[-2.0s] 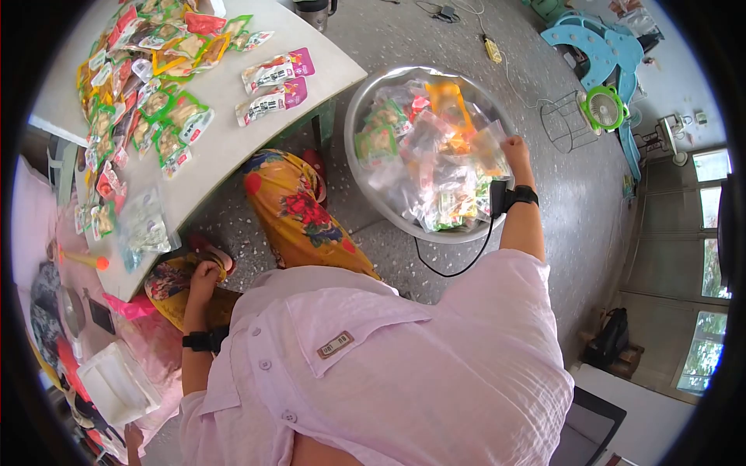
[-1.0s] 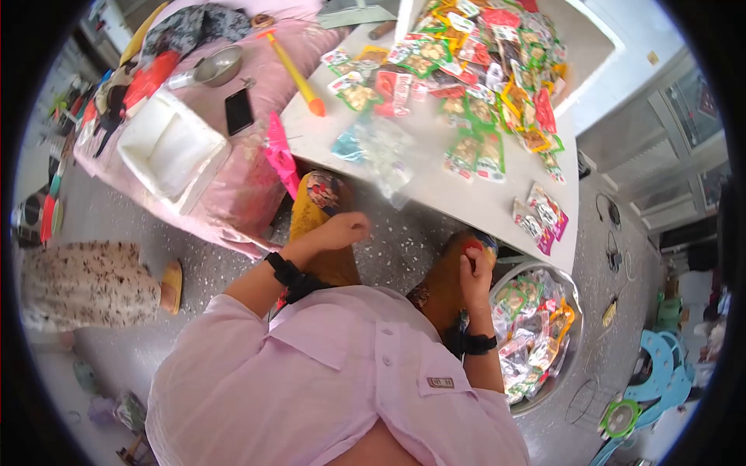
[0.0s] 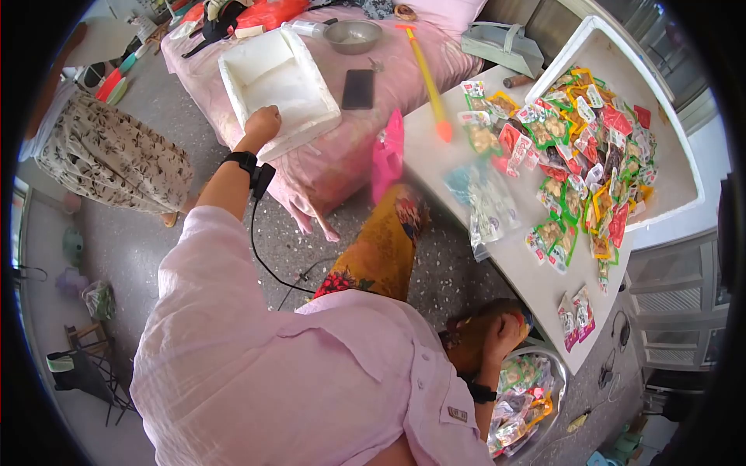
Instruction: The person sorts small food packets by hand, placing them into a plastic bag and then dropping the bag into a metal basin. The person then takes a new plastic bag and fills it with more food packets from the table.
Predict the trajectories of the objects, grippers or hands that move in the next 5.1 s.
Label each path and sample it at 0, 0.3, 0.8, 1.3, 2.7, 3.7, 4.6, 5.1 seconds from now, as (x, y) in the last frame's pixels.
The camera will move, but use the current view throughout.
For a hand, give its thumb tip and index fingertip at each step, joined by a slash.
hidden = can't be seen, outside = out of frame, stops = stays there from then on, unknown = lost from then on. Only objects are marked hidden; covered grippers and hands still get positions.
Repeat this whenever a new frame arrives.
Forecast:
clear zip plastic bag: hidden (277, 99) (388, 188) (417, 240) (419, 228) (505, 196) stops
left hand: (278, 115)/(276, 116) (285, 114)/(283, 118) (381, 207)/(377, 216) (421, 273)/(415, 266) (416, 252)/(417, 248) (502, 213)/(502, 207) (504, 217)/(502, 214) (510, 220)/(510, 216)
right hand: (500, 319)/(503, 318) (500, 320)/(503, 317) (477, 284)/(478, 283) (444, 267)/(437, 268) (437, 261)/(433, 259) (533, 241)/(541, 232) (543, 241)/(551, 233) (567, 260)/(568, 252)

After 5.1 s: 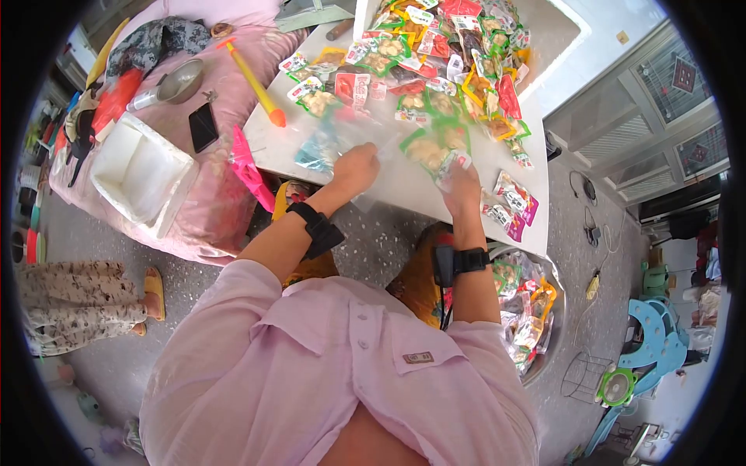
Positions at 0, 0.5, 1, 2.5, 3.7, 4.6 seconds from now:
green snack packet: (434, 155) (504, 132) (488, 159) stops
green snack packet: (432, 146) (432, 146) (454, 139) (366, 159) (350, 136) (345, 135)
left hand: (372, 158)/(372, 155) (372, 161)/(371, 160) (372, 162)/(374, 155) (376, 172)/(374, 169) stops
right hand: (453, 162)/(451, 153) (498, 156)/(498, 151) (442, 162)/(457, 148) (395, 176)/(390, 174) (422, 134)/(420, 129) (414, 121)/(416, 117)

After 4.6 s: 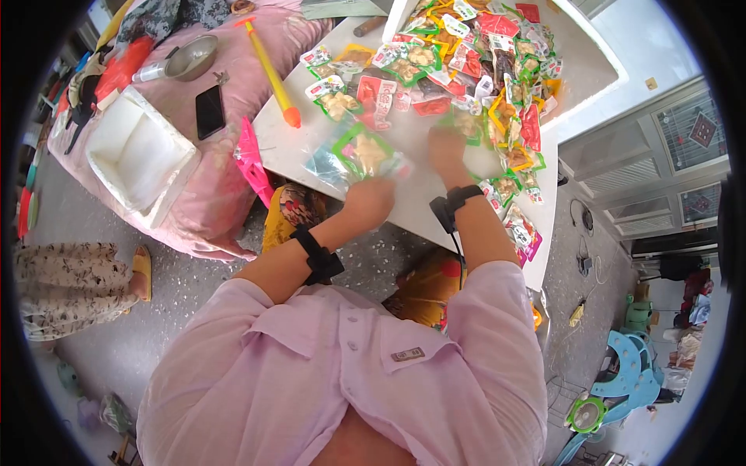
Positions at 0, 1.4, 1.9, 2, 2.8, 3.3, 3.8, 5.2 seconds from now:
green snack packet: (444, 130) (469, 187) stops
green snack packet: (467, 123) (470, 116) (470, 170) (467, 173) (428, 207) (431, 201) (430, 202) (356, 174)
right hand: (436, 140)/(437, 136) (460, 134)/(461, 132) (496, 180)/(493, 172) (491, 189)/(491, 177) (450, 217)/(448, 209) (457, 219)/(454, 208) (461, 220)/(453, 208) (396, 196)/(392, 197)

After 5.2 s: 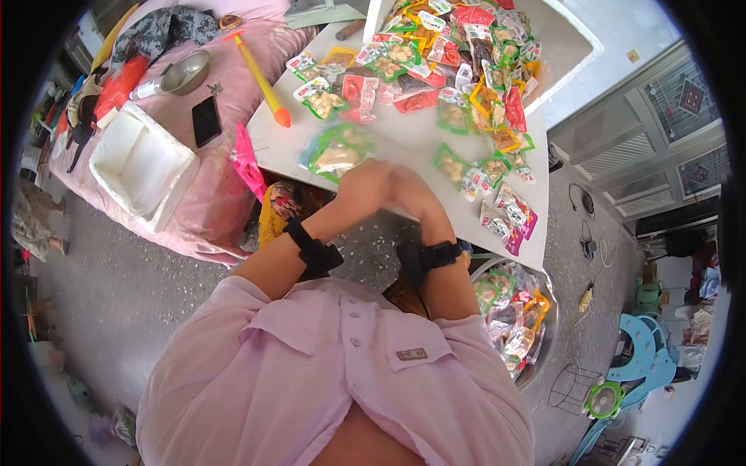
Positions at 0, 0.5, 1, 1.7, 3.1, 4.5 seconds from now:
green snack packet: hidden hidden (492, 102) (485, 137) (425, 204) (346, 155)
left hand: (385, 181)/(384, 176) (374, 189)/(376, 180) (377, 184)/(377, 181) (387, 189)/(387, 178) (379, 182)/(374, 179) (377, 197)/(385, 173)
right hand: (382, 179)/(378, 181) (460, 141)/(459, 141) (492, 116)/(501, 114) (510, 149)/(507, 134) (441, 215)/(440, 199) (384, 178)/(381, 170)

